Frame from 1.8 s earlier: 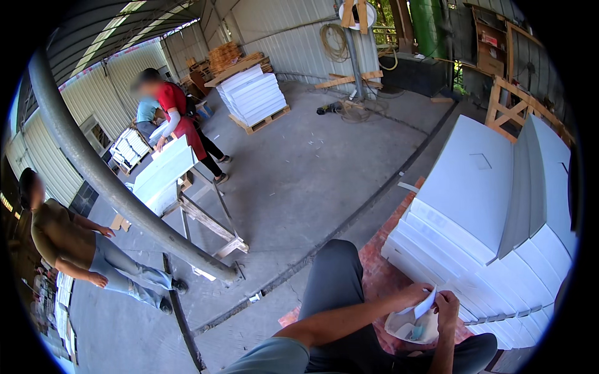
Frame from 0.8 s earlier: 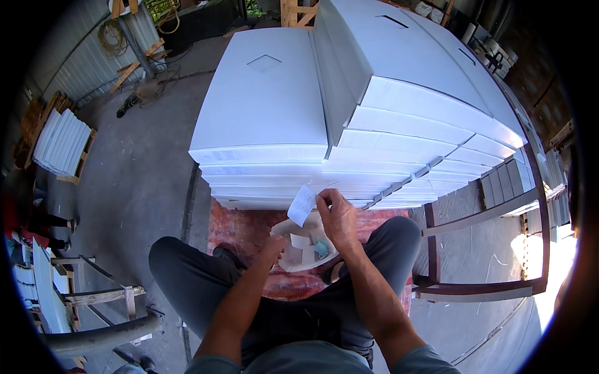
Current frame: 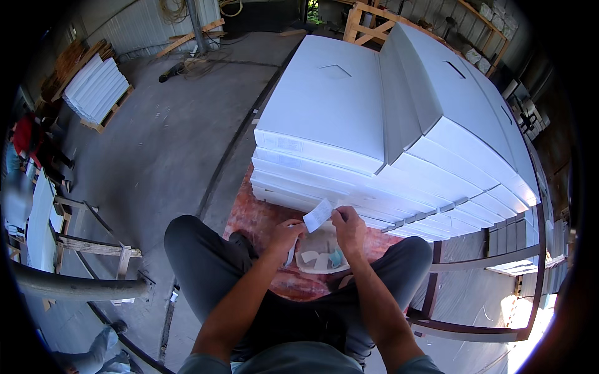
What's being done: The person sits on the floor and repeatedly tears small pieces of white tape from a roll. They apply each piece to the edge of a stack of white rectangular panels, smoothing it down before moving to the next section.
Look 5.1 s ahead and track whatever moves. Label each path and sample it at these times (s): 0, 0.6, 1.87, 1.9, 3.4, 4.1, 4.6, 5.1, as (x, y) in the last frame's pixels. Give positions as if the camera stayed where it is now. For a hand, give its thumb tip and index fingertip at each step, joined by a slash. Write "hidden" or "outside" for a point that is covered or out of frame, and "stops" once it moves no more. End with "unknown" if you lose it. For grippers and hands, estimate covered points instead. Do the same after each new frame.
white adhesive label: (317, 215) (317, 215) (280, 177) (280, 177) (264, 178) hidden hidden hidden
small stack of white labels: (290, 254) hidden (237, 198) (237, 198) hidden (290, 231) (303, 251) (304, 252)
left hand: (304, 227)/(304, 228) (304, 224)/(305, 227) (262, 171)/(258, 170) (262, 170)/(258, 169) (238, 163)/(238, 165) (302, 202)/(305, 214) (306, 218)/(321, 238) (308, 214)/(324, 233)
right hand: (336, 211)/(338, 211) (331, 212)/(334, 212) (288, 183)/(293, 183) (288, 182)/(293, 183) (270, 183)/(274, 170) (306, 224)/(310, 212) (311, 244)/(315, 234) (319, 233)/(317, 228)

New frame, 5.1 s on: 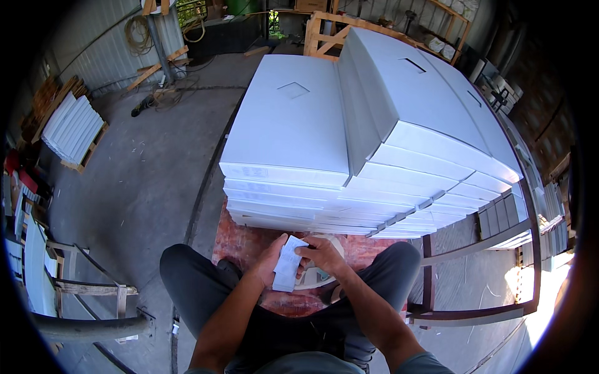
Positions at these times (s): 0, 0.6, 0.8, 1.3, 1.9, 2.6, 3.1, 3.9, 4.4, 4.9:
white adhesive label: (291, 257) (290, 255) (290, 254) (304, 237) (295, 253) (291, 252) stops
small stack of white labels: (285, 272) (286, 271) (286, 270) (287, 265) (282, 270) (277, 272) (275, 272) stops
left hand: (284, 235)/(303, 251) (284, 234)/(303, 250) (284, 234)/(303, 248) (283, 233)/(298, 246) (288, 237)/(293, 240) (293, 242)/(296, 239) (292, 243)/(296, 241) (294, 245)/(297, 243) (296, 249)/(298, 248) (292, 245)/(294, 243)
right hand: (297, 252)/(295, 247) (303, 244)/(299, 248) (304, 240)/(300, 242) (317, 228)/(313, 233) (306, 239)/(304, 244) (308, 236)/(304, 238) (307, 238)/(303, 239) (305, 242)/(302, 243) (303, 246)/(304, 242) (307, 240)/(304, 240)

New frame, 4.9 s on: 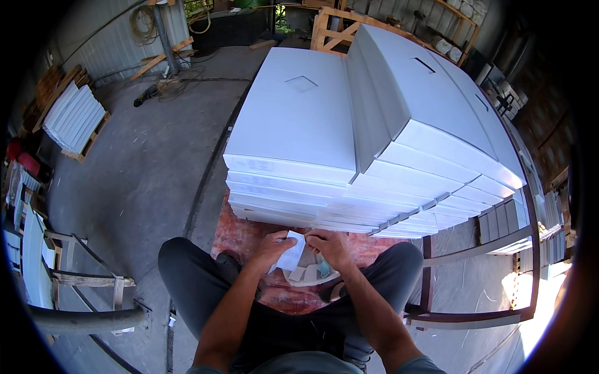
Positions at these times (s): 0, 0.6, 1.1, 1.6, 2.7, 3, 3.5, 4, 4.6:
white adhesive label: (292, 251) (290, 255) (292, 255) (289, 248) (307, 248) (312, 226) (319, 220) (312, 227) (309, 233)
small stack of white labels: (272, 268) hidden hidden (274, 268) (279, 270) (274, 267) (270, 281) (275, 273) (282, 267)
white label backing paper: hidden hidden hidden hidden hidden (295, 236) (300, 259) (294, 246) (307, 255)
left hand: (295, 241)/(297, 239) (296, 245)/(297, 245) (296, 246)/(296, 244) (291, 238)/(294, 235) (297, 246)/(299, 247) (287, 244)/(287, 246) (290, 262)/(288, 265) (289, 251)/(290, 255) (288, 241)/(288, 248)
right hand: (311, 237)/(307, 236) (307, 242)/(306, 240) (306, 242)/(305, 240) (306, 239)/(308, 234) (305, 241)/(306, 238) (329, 222)/(330, 222) (338, 216)/(338, 217) (331, 220)/(332, 221) (324, 225)/(325, 224)

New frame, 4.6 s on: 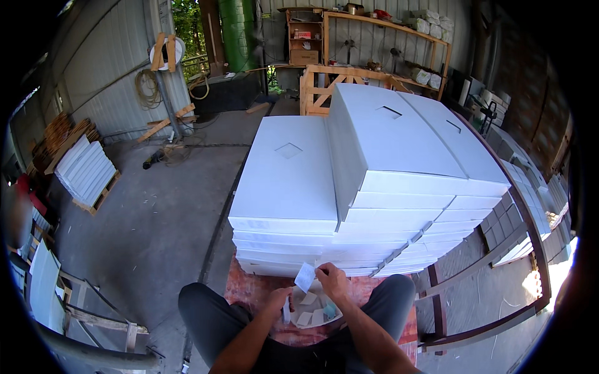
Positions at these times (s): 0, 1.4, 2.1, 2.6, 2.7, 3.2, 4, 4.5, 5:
white adhesive label: (305, 277) (302, 279) (299, 280) (282, 275) (275, 272) (260, 264) (256, 261) (248, 262) (250, 260)
small stack of white labels: (286, 310) (276, 300) (282, 309) hidden hidden hidden hidden hidden hidden
left hand: (290, 288)/(291, 294) (288, 280)/(290, 283) (290, 288)/(291, 290) (271, 280)/(270, 279) (263, 275)/(262, 274) (244, 263)/(244, 260) (244, 256)/(241, 254) (237, 257)/(228, 257) (228, 256)/(224, 257)
right hand: (317, 269)/(319, 268) (309, 271)/(314, 270) (313, 271)/(315, 271) (296, 274)/(297, 271) (289, 273)/(289, 271) (267, 267)/(270, 266) (266, 256)/(269, 259) (250, 261)/(252, 257) (257, 265)/(255, 254)

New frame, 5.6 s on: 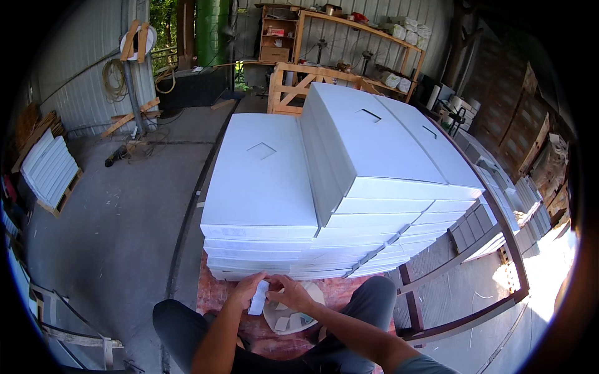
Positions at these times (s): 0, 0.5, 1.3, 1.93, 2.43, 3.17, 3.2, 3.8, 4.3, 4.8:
small stack of white labels: (258, 297) (284, 312) (279, 314) (276, 319) (275, 319) (270, 320) (270, 320) (268, 321) hidden hidden
left hand: (263, 272)/(270, 281) (287, 284)/(298, 297) (274, 282)/(291, 291) (282, 284)/(289, 286) (287, 289)/(290, 286) (287, 292)/(289, 290) (286, 291)/(289, 290) (287, 294)/(289, 294) stops
right hand: (269, 292)/(271, 280) (292, 303)/(293, 296) (294, 287)/(291, 291) (298, 285)/(295, 287) (302, 282)/(296, 284) (296, 288)/(293, 289) (297, 288)/(293, 290) (296, 290)/(293, 291) stops

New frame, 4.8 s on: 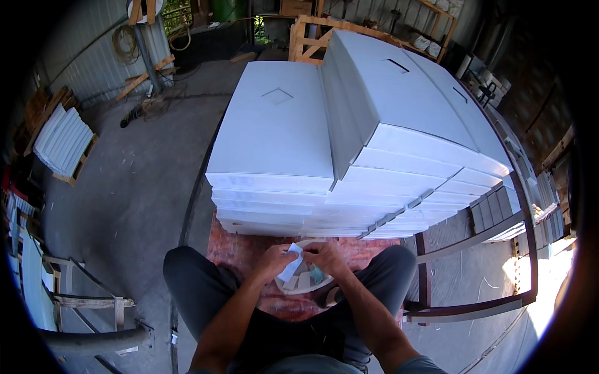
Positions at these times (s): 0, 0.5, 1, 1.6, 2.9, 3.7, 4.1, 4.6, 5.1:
white adhesive label: (291, 262) (292, 263) (286, 257) (280, 258) (312, 233) (298, 248) (292, 244) (288, 247) (275, 243)
left hand: (296, 254)/(298, 253) (297, 256)/(298, 252) (289, 248)/(292, 246) (290, 244)/(293, 242) (278, 264)/(276, 266) (289, 259)/(288, 262) (281, 254)/(282, 258) (282, 255)/(281, 260) (263, 252)/(263, 253)
right hand: (305, 252)/(303, 250) (303, 253)/(304, 248) (305, 246)/(303, 244) (295, 248)/(295, 246) (325, 228)/(327, 229) (310, 237)/(313, 237) (307, 236)/(309, 235) (299, 241)/(302, 239) (288, 241)/(289, 239)

